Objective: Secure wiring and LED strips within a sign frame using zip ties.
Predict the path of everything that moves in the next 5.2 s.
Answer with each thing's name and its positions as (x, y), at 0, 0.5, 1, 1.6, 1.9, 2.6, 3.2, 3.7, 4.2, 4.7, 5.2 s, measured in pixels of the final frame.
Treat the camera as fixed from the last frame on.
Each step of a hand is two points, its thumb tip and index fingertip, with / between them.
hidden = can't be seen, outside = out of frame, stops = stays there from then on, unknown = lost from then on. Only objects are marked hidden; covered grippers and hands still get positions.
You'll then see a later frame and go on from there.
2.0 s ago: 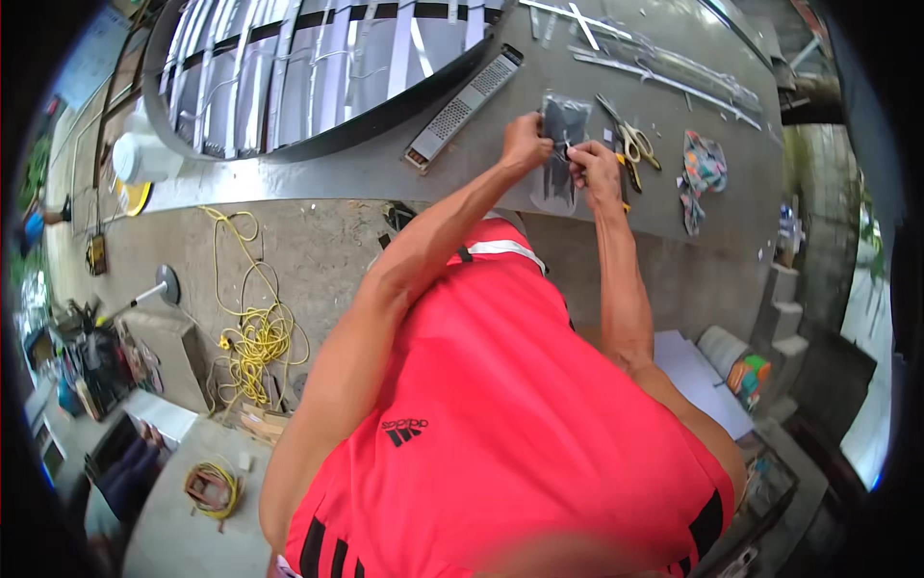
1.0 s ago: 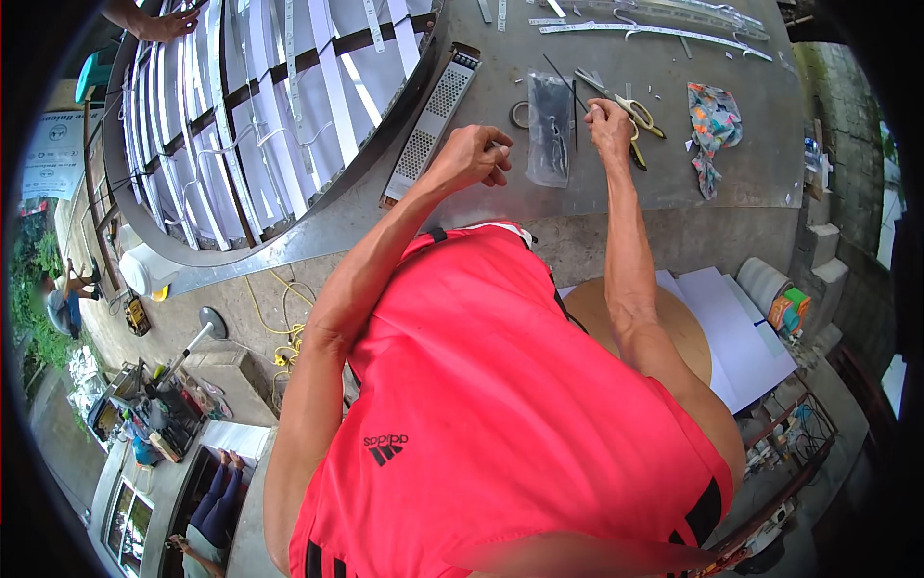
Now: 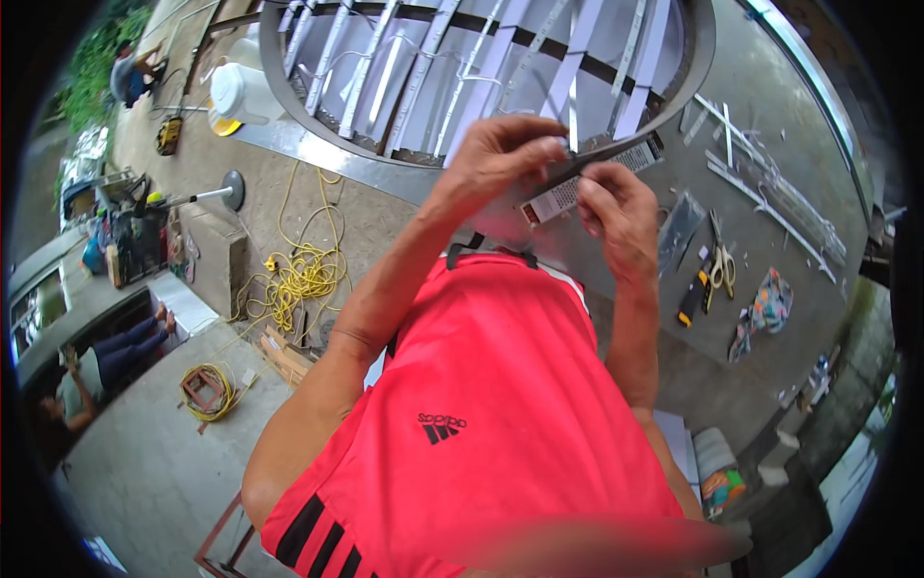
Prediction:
black zip tie: (560, 166) (340, 105) (380, 82) (414, 83) (373, 86) (344, 77) (344, 84) (334, 53) (343, 78) (340, 76) (346, 64)
left hand: (551, 146)/(562, 135) (341, 104)/(348, 114) (329, 61)/(312, 52) (318, 54)/(323, 71) (322, 55)/(326, 69) (331, 61)/(342, 65) (339, 62)/(339, 72) (331, 56)/(332, 62) (329, 66)/(330, 64) stops
right hand: (588, 184)/(586, 180) (366, 141)/(362, 127) (402, 112)/(407, 111) (433, 121)/(437, 114) (395, 109)/(398, 107) (358, 87)/(361, 90) (360, 88)/(361, 84) (352, 75)/(354, 70) (359, 75)/(355, 70) (359, 73)/(354, 67) (357, 66)/(357, 61)

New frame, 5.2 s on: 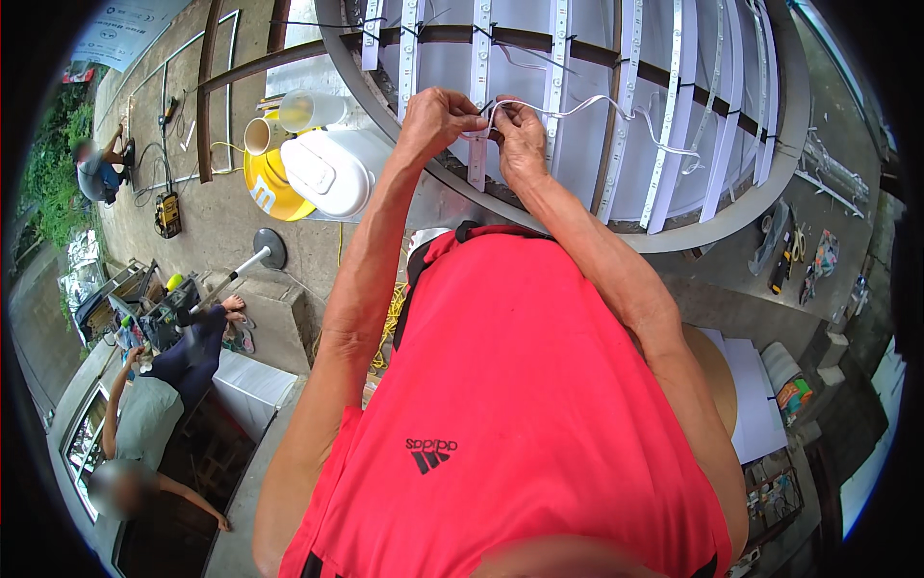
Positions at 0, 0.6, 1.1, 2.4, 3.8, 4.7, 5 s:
left hand: (481, 122)/(472, 114) (489, 123)/(480, 124) (491, 124)/(481, 123) (484, 132)/(476, 132) (487, 122)/(488, 126) (492, 135)/(489, 122) (489, 128)/(489, 108)
right hand: (497, 109)/(494, 103) (505, 120)/(495, 111) (508, 100)/(504, 98) (515, 119)/(503, 118) (501, 117)/(500, 108) (505, 122)/(510, 104) (504, 123)/(518, 107)

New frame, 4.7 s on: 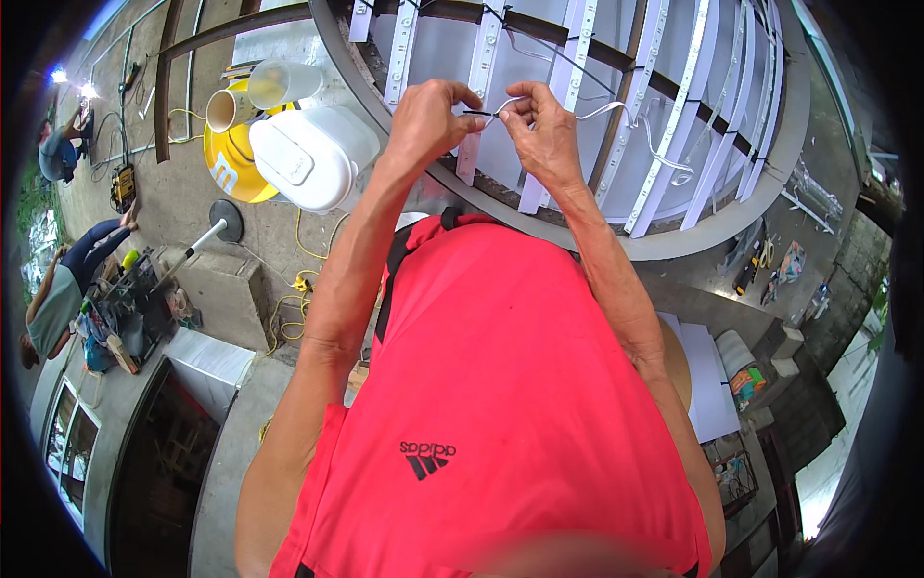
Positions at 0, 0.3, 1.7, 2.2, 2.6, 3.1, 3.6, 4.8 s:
clear plastic bag of zip ties: (746, 246) (746, 246) (746, 246) (746, 246) (746, 246) (746, 246) (746, 246) (746, 220)
round sign frame with LED strips: (566, 90) (566, 90) (566, 90) (566, 90) (566, 90) (566, 90) (566, 90) (628, 98)
left hand: (487, 126)/(484, 110) (486, 119)/(489, 98) (473, 116)/(485, 97) (481, 117)/(487, 111) (470, 110)/(475, 98) (468, 98)/(467, 100) (471, 108)/(471, 89) (533, 138)/(519, 143)
right hand: (503, 113)/(510, 94) (502, 114)/(518, 98) (513, 118)/(504, 113) (516, 120)/(503, 118) (520, 125)/(513, 123) (558, 169)/(554, 163) (508, 118)/(503, 126) (751, 236)/(751, 229)

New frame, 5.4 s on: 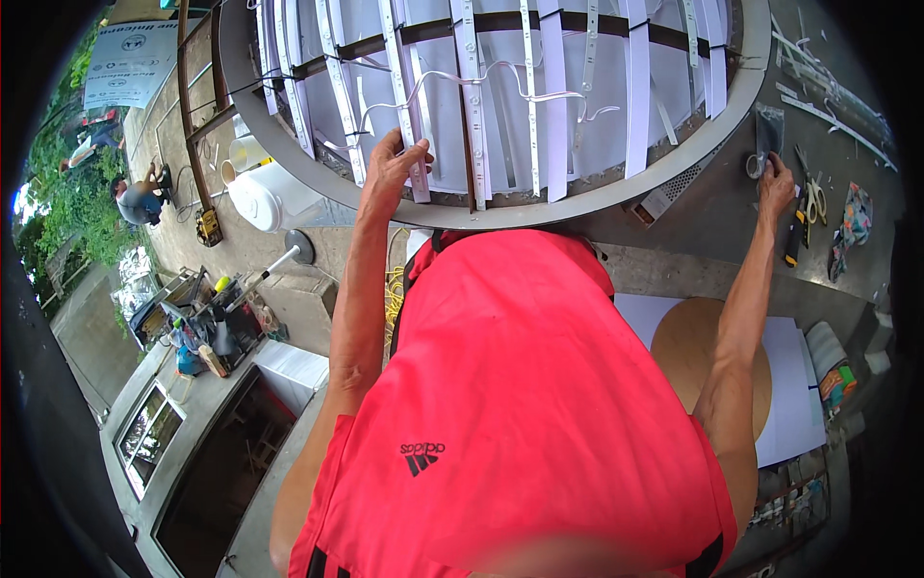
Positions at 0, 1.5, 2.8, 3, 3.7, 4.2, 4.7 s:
clear plastic bag of zip ties: (768, 140) (766, 160) (763, 169) (756, 168) (760, 177) (774, 152) (774, 152)
black zip tie: hidden hidden (760, 174) (757, 176) (771, 179) (780, 172) (817, 177)
round sign frame with LED strips: (491, 79) (492, 15) (483, 28) (483, 30) (491, 64) outside (486, 4)
left hand: (425, 143)/(426, 144) (390, 119)/(405, 117) (388, 117)/(406, 111) (389, 117)/(405, 111) (395, 115)/(417, 118) (414, 125)/(419, 125) (412, 127)/(418, 117)
right hand: (769, 158)/(773, 153) (768, 163)/(770, 162) (773, 174)/(767, 171) (767, 174)/(764, 170) (776, 178)/(774, 161) (792, 176)/(785, 170) (821, 180)/(818, 169)

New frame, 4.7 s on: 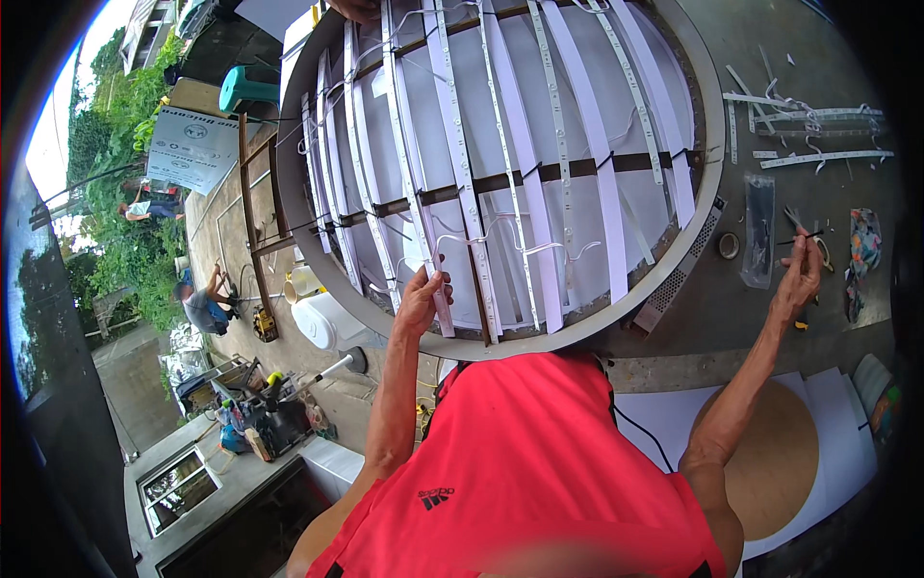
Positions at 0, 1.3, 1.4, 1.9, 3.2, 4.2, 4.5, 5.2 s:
black zip tie: (801, 237) (752, 250) (751, 249) (748, 242) (685, 256) (601, 308) (714, 325) (702, 304)
left hand: (439, 273)/(444, 262) (334, 46)/(339, 56) (342, 39)/(346, 48) (327, 34)/(350, 37) (381, 239)/(391, 242) (437, 267)/(443, 260) (424, 292)/(434, 288) (384, 186)/(364, 173)
right hand: (805, 239)/(802, 227) (737, 269)/(752, 261) (735, 270)/(749, 265) (727, 275)/(739, 268) (688, 280)/(691, 255) (604, 309)/(597, 295) (727, 312)/(732, 296) (728, 290)/(733, 286)

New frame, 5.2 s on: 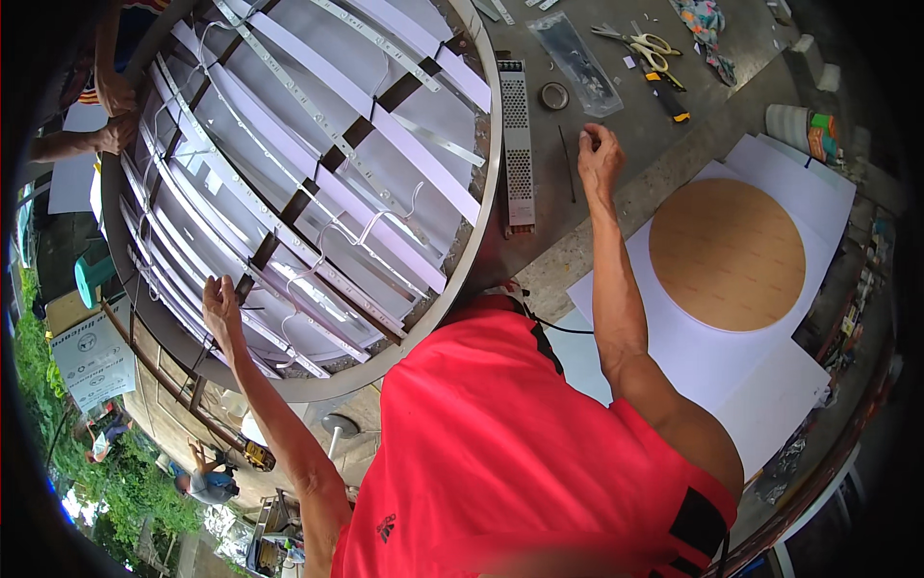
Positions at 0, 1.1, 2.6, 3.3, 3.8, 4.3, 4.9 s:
left hand: (226, 277)/(207, 278) (191, 320)/(186, 307) (304, 314)/(295, 302) (357, 332)/(345, 323) (265, 325)/(259, 318) (240, 271)/(258, 256) (246, 254)/(258, 250)
right hand: (585, 135)/(588, 128) (253, 105)/(258, 95) outside outside outside (429, 78)/(415, 75) (380, 143)/(370, 140)

